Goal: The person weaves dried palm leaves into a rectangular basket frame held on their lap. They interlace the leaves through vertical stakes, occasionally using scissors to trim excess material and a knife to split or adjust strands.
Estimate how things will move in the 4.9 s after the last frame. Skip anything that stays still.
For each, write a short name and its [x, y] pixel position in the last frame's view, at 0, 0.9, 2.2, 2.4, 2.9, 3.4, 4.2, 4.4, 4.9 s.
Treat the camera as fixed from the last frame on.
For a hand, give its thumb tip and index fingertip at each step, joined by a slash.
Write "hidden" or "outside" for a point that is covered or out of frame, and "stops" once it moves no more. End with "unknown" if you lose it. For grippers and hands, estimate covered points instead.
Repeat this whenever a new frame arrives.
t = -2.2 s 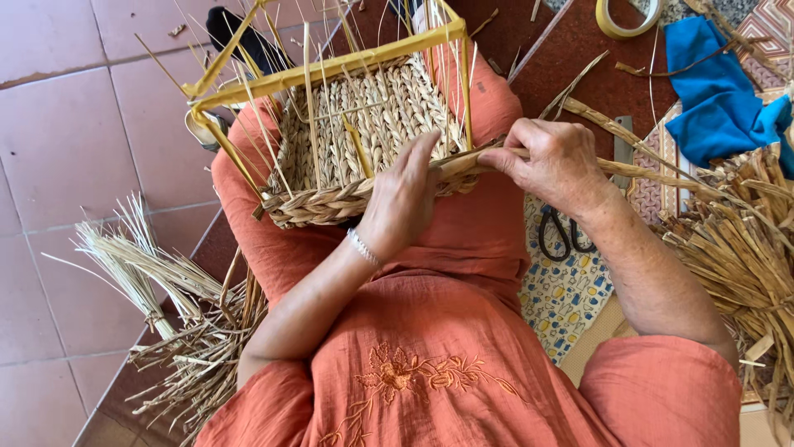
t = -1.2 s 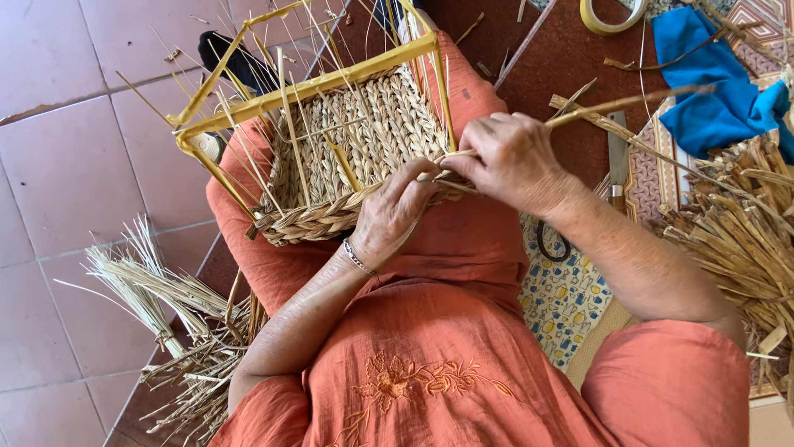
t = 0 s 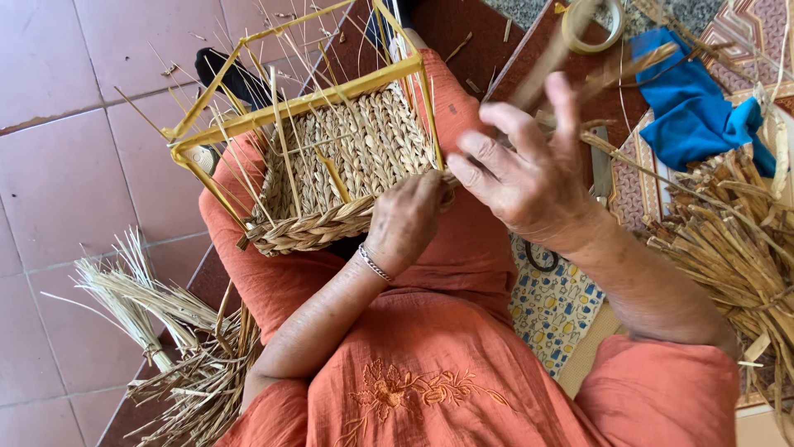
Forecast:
rectangular woven basket with yellow frame: [333, 143] [326, 148] [338, 153] [334, 152] [327, 149] [320, 147] [223, 92] [223, 76] [357, 100]
long dried palm leaf strand: [540, 77] [488, 62] [502, 164] [505, 166] [511, 166] [511, 153] [388, 85] [264, 26] [350, 109]
left hand: [439, 189]/[437, 172] [439, 190]/[435, 178] [380, 208]/[382, 201] [376, 201]/[384, 191] [432, 197]/[431, 182] [441, 169]/[432, 175] [250, 95]/[259, 108] [110, 106]/[128, 122] [254, 171]/[260, 173]
right hand: [464, 162]/[457, 159] [443, 153]/[427, 135] [544, 122]/[532, 132] [547, 137]/[532, 144] [594, 138]/[563, 137] [485, 218]/[489, 197] [463, 87]/[462, 87] [408, 28]/[423, 12] [456, 42]/[476, 25]

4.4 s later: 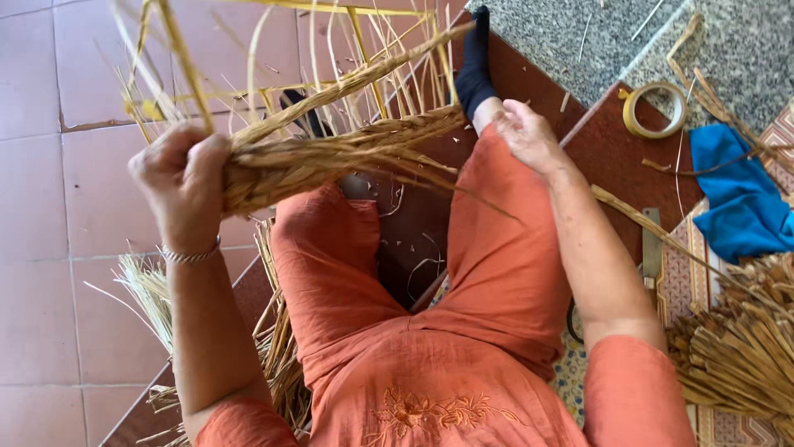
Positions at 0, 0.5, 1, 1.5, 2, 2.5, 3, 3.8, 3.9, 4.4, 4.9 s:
rectangular woven basket with yellow frame: [310, 124] [420, 153] [420, 166] [424, 155] [416, 157] [427, 159] [415, 162] [415, 162] [415, 162] [415, 162] [423, 159]
long dried palm leaf strand: [354, 84] [408, 157] [404, 185] [382, 203] [375, 199] [438, 206] [430, 194] hidden hidden hidden hidden
dried palm leaf strand: hidden hidden hidden hidden hidden hidden hidden [261, 275] [263, 297] [619, 143] [430, 196]
left hand: [210, 141]/[220, 155] [309, 202]/[313, 204] [324, 227]/[307, 217] [341, 227]/[343, 216] [344, 219]/[341, 209] [351, 215]/[342, 213] [291, 259]/[285, 261] [257, 321]/[252, 307] [275, 323]/[270, 312] [340, 256]/[326, 237] [341, 243]/[336, 240]
right hand: [478, 96]/[491, 81] [524, 116]/[542, 100] [514, 143]/[534, 111] [389, 199]/[392, 192] [389, 191]/[397, 185] [381, 221]/[399, 215] [410, 206]/[419, 197] [355, 280]/[350, 271] [328, 280]/[320, 261] [635, 86]/[628, 91] [354, 219]/[360, 215]

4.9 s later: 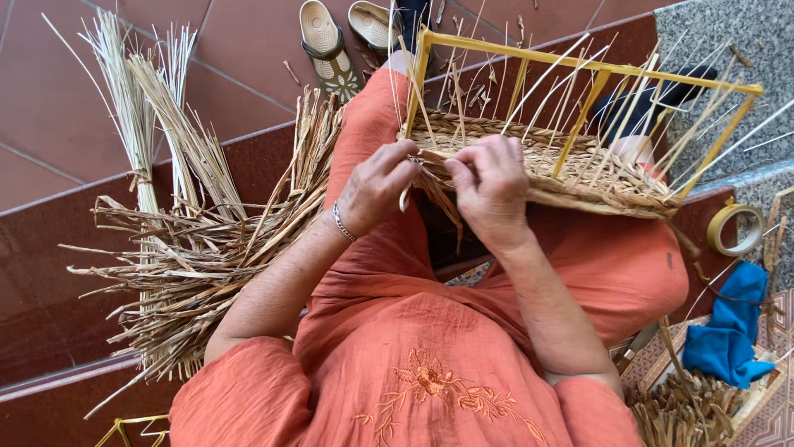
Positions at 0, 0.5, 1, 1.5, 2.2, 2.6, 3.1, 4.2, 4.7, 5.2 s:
dried palm leaf strand: [540, 190] [543, 210] [547, 216] [556, 225] [556, 218] [556, 206] [545, 205] [570, 215] [599, 196] [619, 205]
left hand: [409, 173]/[411, 169] [421, 167]/[421, 163] [418, 158]/[420, 155] [433, 159]/[448, 145] [423, 159]/[449, 142] [439, 196]/[442, 174] [445, 163]/[443, 150] [450, 165]/[457, 154] [459, 201]/[460, 177] [457, 183]/[458, 159]
right hand: [448, 162]/[459, 162] [438, 170]/[451, 173] [429, 148]/[452, 158] [457, 168]/[463, 171] [439, 211]/[441, 191] [466, 158]/[454, 150] [468, 172]/[471, 168] [471, 220]/[485, 198] [489, 155]/[497, 168] [491, 178]/[501, 181]

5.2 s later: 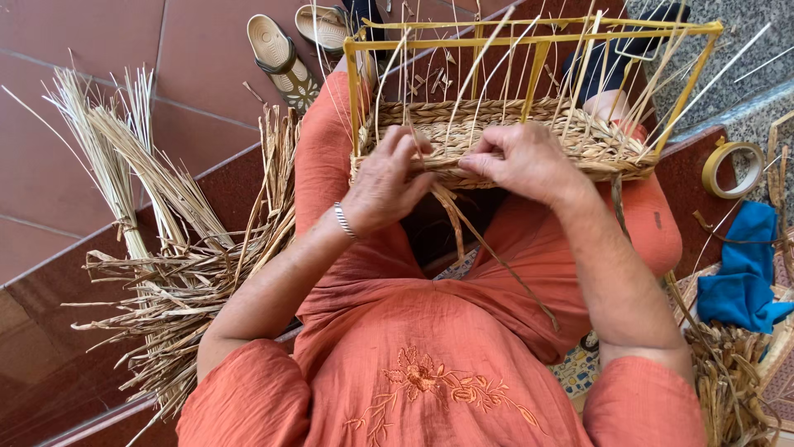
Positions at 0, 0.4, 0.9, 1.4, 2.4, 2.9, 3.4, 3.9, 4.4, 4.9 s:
dried palm leaf strand: [595, 171] [594, 181] [569, 203] [572, 201] [571, 205] [618, 117] [545, 206] [600, 253] [590, 257] [516, 217]
left hand: [428, 177]/[423, 152] [417, 173]/[411, 163] [434, 151]/[411, 110] [432, 155]/[443, 145] [431, 183]/[451, 137] [440, 179]/[439, 164] [446, 166]/[455, 136] [433, 199]/[433, 194] [451, 152]/[447, 151] [279, 134]/[282, 133]
right hand: [461, 166]/[473, 166] [431, 163]/[457, 162] [438, 204]/[464, 183] [433, 193]/[450, 183] [465, 179]/[464, 170] [463, 145]/[462, 142] [474, 163]/[479, 158] [445, 159]/[472, 157] [469, 181]/[496, 187] [497, 177]/[508, 163]

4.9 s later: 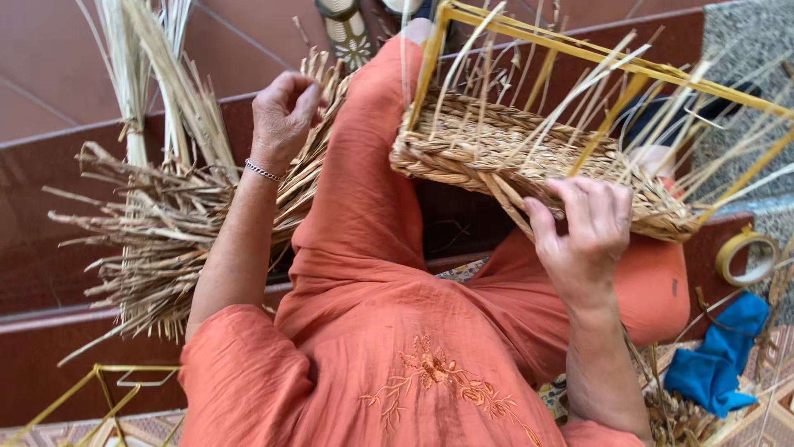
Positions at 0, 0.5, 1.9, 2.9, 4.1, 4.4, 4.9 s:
dried palm leaf strand: [540, 242] [558, 270] [591, 288] [588, 294] hidden hidden hidden
dried palm leaf strand: hidden [295, 143] hidden [593, 250] [619, 230] [578, 225] [610, 272]
left hand: [321, 83]/[324, 83] [320, 123]/[313, 123] [472, 168]/[482, 139] [468, 154]/[469, 143] [474, 200]/[480, 178] [487, 184]/[500, 163] [483, 164]/[483, 154]
right hand: [531, 197]/[548, 187] outside [774, 268]/[782, 270] [501, 182]/[514, 171] [513, 170]/[521, 167] [522, 177]/[523, 191] [505, 180]/[530, 189]

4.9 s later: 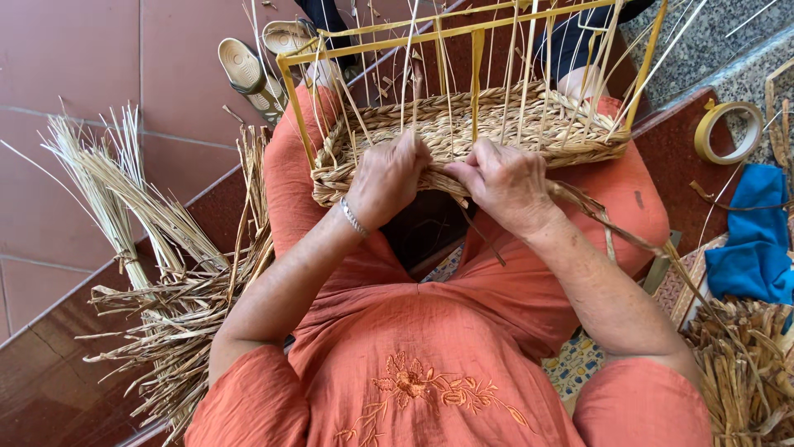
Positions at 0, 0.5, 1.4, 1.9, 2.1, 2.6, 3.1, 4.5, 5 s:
rectangular woven basket with yellow frame: [471, 118] [469, 120] [465, 122] [466, 121] [464, 123] [459, 130] [461, 123] [458, 125] [465, 125]
dried palm leaf strand: [583, 207] [579, 192] [599, 168] [600, 184] [627, 164] [574, 158] [582, 160] [613, 165] [610, 166]
left hand: [425, 158]/[420, 150] [425, 148]/[429, 127] [460, 182]/[459, 156] [434, 186]/[442, 173] [441, 175]/[437, 170] [444, 148]/[427, 99] [453, 179]/[462, 154] [449, 159]/[451, 153] [324, 158]/[303, 135]
right hand: [448, 164]/[475, 162] [459, 181]/[465, 170] [468, 159]/[473, 154] [452, 153]/[465, 143] [450, 157]/[473, 154] [507, 183]/[526, 160] [500, 158]/[493, 151] [473, 137]/[475, 115] [498, 138]/[509, 121]

